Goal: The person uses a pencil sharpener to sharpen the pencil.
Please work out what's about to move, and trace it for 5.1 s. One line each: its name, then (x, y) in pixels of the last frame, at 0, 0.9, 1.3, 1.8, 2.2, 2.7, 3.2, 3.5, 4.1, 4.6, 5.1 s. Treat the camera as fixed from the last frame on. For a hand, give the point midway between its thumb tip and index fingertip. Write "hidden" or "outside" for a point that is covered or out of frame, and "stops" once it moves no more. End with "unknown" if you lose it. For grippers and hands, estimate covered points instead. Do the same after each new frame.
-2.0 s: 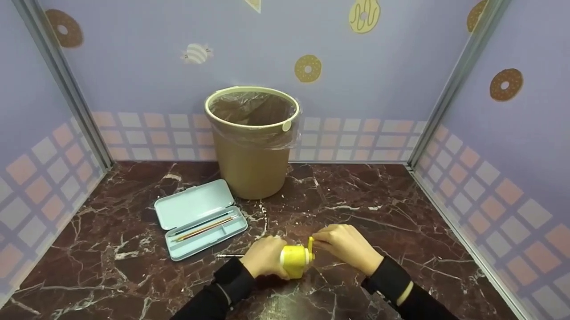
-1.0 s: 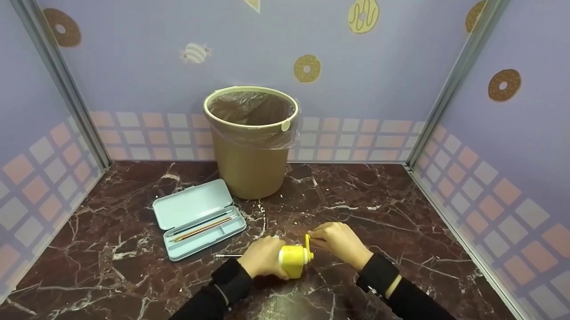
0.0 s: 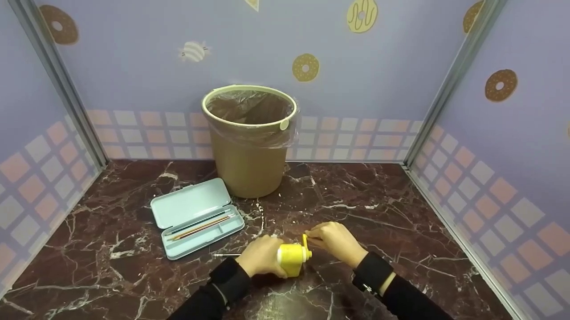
right hand: (304, 234) (308, 259) (307, 262) (304, 265) (304, 268) (304, 273) (306, 275) (309, 277) (312, 261) (312, 253) (310, 242)

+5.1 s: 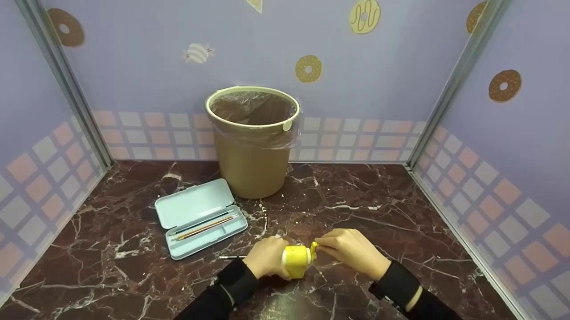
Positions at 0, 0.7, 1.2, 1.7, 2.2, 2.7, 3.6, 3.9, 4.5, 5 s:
right hand: (313, 243) (309, 236) (309, 236) (308, 246) (313, 257) (309, 269) (313, 275) (314, 271) (315, 244) (311, 237)

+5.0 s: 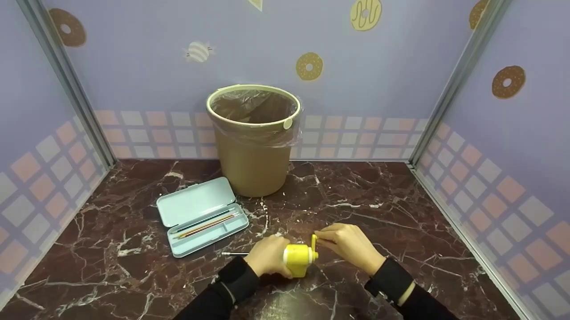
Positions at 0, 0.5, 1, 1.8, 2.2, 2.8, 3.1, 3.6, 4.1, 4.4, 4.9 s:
right hand: (313, 234) (310, 236) (313, 258) (311, 270) (312, 274) (316, 258) (315, 244) (311, 235) (309, 241) (309, 246) (314, 259)

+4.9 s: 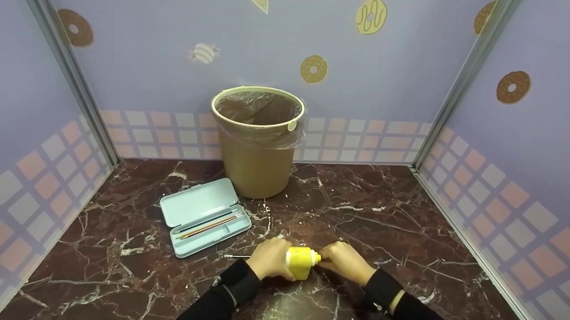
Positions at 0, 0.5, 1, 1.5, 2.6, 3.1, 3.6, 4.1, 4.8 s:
right hand: (316, 261) (313, 269) (314, 276) (317, 275) (316, 238) (312, 240) (311, 249) (315, 264) (314, 276)

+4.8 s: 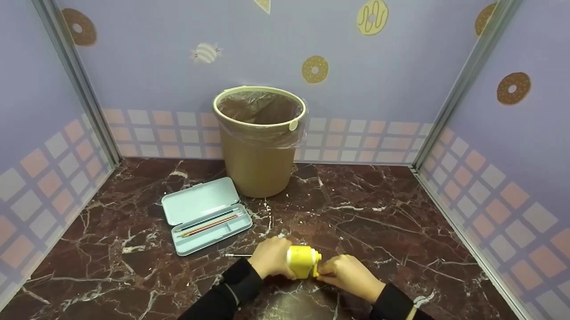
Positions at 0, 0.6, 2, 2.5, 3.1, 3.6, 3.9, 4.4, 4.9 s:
right hand: (314, 275) (316, 276) (318, 239) (313, 239) (317, 256) (313, 265) (313, 271) (316, 278) (320, 266)

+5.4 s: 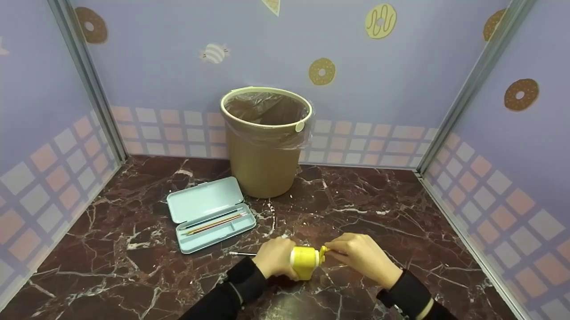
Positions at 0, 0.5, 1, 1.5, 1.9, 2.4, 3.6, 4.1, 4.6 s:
right hand: (323, 247) (319, 238) (316, 244) (321, 259) (317, 267) (317, 276) (324, 251) (320, 239) (317, 246)

